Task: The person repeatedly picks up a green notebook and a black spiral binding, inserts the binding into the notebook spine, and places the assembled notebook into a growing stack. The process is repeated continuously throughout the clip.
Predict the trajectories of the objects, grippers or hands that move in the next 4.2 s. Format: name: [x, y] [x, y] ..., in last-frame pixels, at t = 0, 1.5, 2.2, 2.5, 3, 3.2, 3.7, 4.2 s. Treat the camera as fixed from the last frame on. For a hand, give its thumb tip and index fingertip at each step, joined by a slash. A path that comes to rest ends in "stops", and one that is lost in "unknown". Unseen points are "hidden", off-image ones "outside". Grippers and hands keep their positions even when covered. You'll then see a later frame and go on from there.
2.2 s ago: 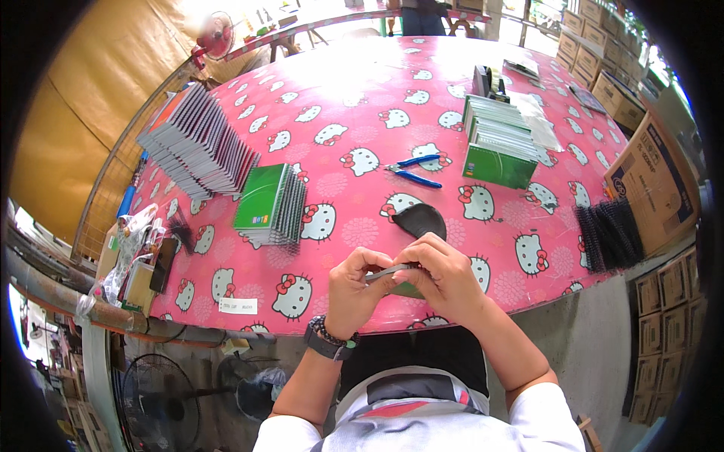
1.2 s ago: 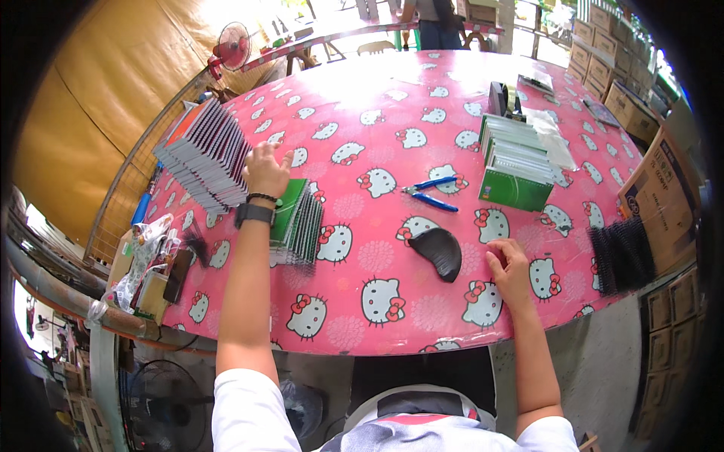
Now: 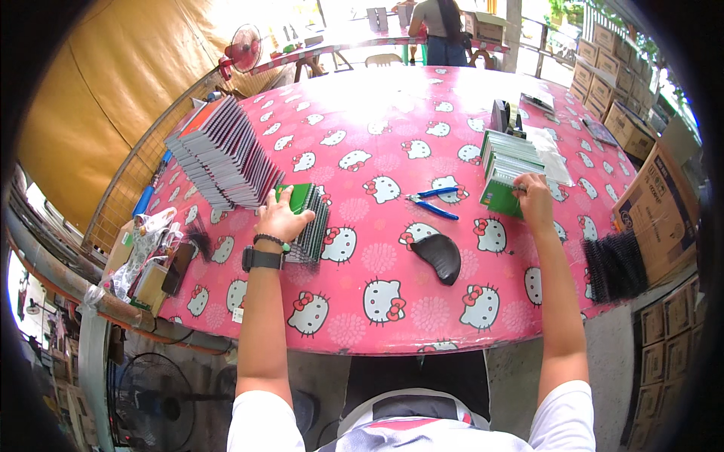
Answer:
green notebook: [506, 198] [418, 298] [417, 295] [411, 295] [409, 297] [410, 297] [408, 297] [400, 303]
black curved rubber pad: [438, 257] [438, 257] [438, 257] [438, 257] [438, 257] [438, 257] [438, 257] [419, 263]
black spiral binding coil: hidden [586, 264] [508, 283] [464, 291] [474, 291] [473, 298] [463, 303] [453, 325]
left hand: [314, 215]/[286, 186] [412, 298]/[424, 285] [419, 301]/[423, 290] [418, 301]/[421, 290] [417, 304]/[420, 294] [417, 303]/[420, 294] [431, 310]/[432, 291] [429, 317]/[428, 303]
right hand: [518, 190]/[518, 182] [585, 261]/[591, 254] [448, 291]/[445, 270] [445, 295]/[444, 279] [461, 301]/[457, 290] [461, 304]/[456, 296] [451, 308]/[446, 289] [427, 287]/[417, 262]

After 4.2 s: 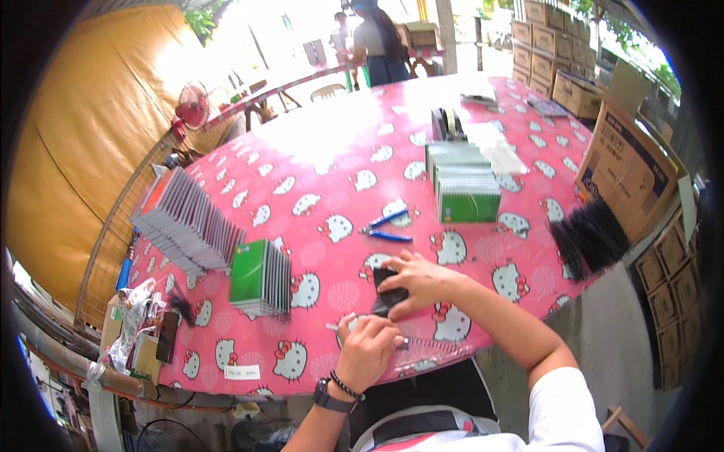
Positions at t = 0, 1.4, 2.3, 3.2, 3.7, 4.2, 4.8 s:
green notebook: [369, 336] [391, 328] [393, 332] [385, 327] [265, 268] [250, 265] [250, 265]
black curved rubber pad: [388, 290] [418, 309] [388, 315] [387, 283] stops
black spiral binding coil: [430, 344] [400, 321] [399, 329] [392, 320] [287, 282] [267, 264] [267, 264]
left hand: [404, 341]/[401, 328] [385, 329]/[364, 310] [390, 332]/[368, 317] [385, 324]/[377, 315] [243, 283]/[231, 275] [243, 289]/[231, 278] [311, 302]/[290, 285]
right hand: [401, 312]/[387, 290] [423, 316]/[411, 310] [391, 317]/[385, 306] [380, 331]/[390, 312] [399, 293]/[404, 243] [405, 292]/[392, 257] [464, 202]/[464, 198]

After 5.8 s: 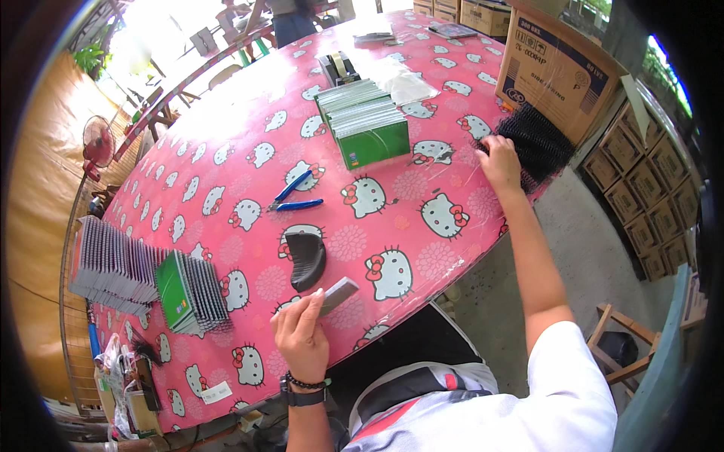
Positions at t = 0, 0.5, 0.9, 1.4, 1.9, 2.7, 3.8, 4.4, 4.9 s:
green notebook: [320, 303] [308, 313] [307, 315] [307, 315] [306, 319] stops
black curved rubber pad: [305, 259] [305, 259] [305, 259] [305, 259] [305, 259] [307, 261] [342, 302] [346, 251] [346, 251]
black spiral binding coil: [489, 154] [476, 159] [368, 267] [377, 281] [368, 288] [377, 308] [381, 309] [368, 289] [368, 291]
left hand: [314, 316]/[321, 292] [308, 314]/[310, 295] [320, 312]/[314, 300] [321, 311]/[315, 302] [336, 310]/[325, 301] [356, 318]/[340, 301] [336, 322]/[320, 318] [331, 316]/[318, 312] [333, 315]/[325, 305]
right hand: [474, 153]/[478, 147] [462, 152]/[455, 144] [362, 277]/[347, 267] [365, 297]/[352, 288] [353, 303]/[354, 286] [324, 284]/[297, 254] [367, 302]/[345, 296] [370, 284]/[367, 281] [370, 296]/[361, 284]

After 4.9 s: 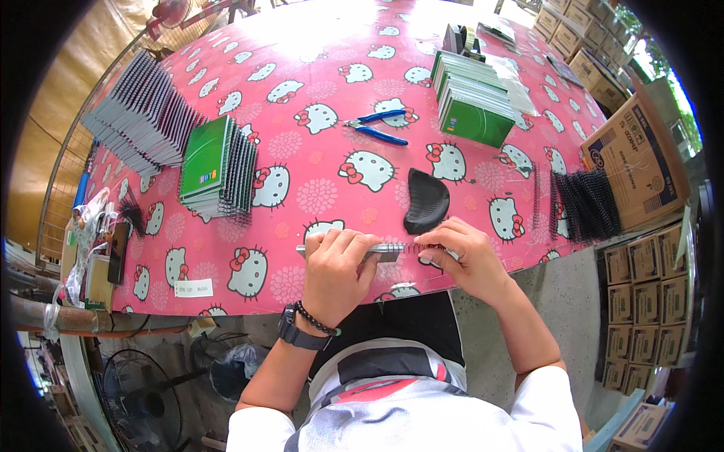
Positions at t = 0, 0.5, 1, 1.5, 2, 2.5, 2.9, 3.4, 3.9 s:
green notebook: [351, 252] [350, 255] [350, 254] [348, 254] [349, 260] [353, 264] [350, 260] [358, 261] [365, 263]
black curved rubber pad: [425, 201] [425, 201] [425, 201] [425, 201] [423, 202] [402, 257] [402, 245] [378, 252] [349, 228]
black spiral binding coil: [425, 250] [426, 258] [424, 256] [424, 254] [431, 260] [411, 274] [372, 262] stops
left hand: [375, 257]/[376, 243] [381, 261]/[383, 243] [381, 262]/[380, 249] [372, 259]/[368, 246] [385, 264]/[377, 249] [365, 269]/[354, 253] [361, 264]/[322, 229] [358, 267]/[333, 251] [360, 267]/[334, 249]
right hand: [425, 255]/[421, 240] [416, 261]/[413, 248] [412, 265]/[413, 249] [386, 261]/[379, 245] [416, 230]/[413, 187] [425, 263]/[398, 236] [414, 263]/[391, 240] [379, 253]/[372, 234] [354, 253]/[351, 230]

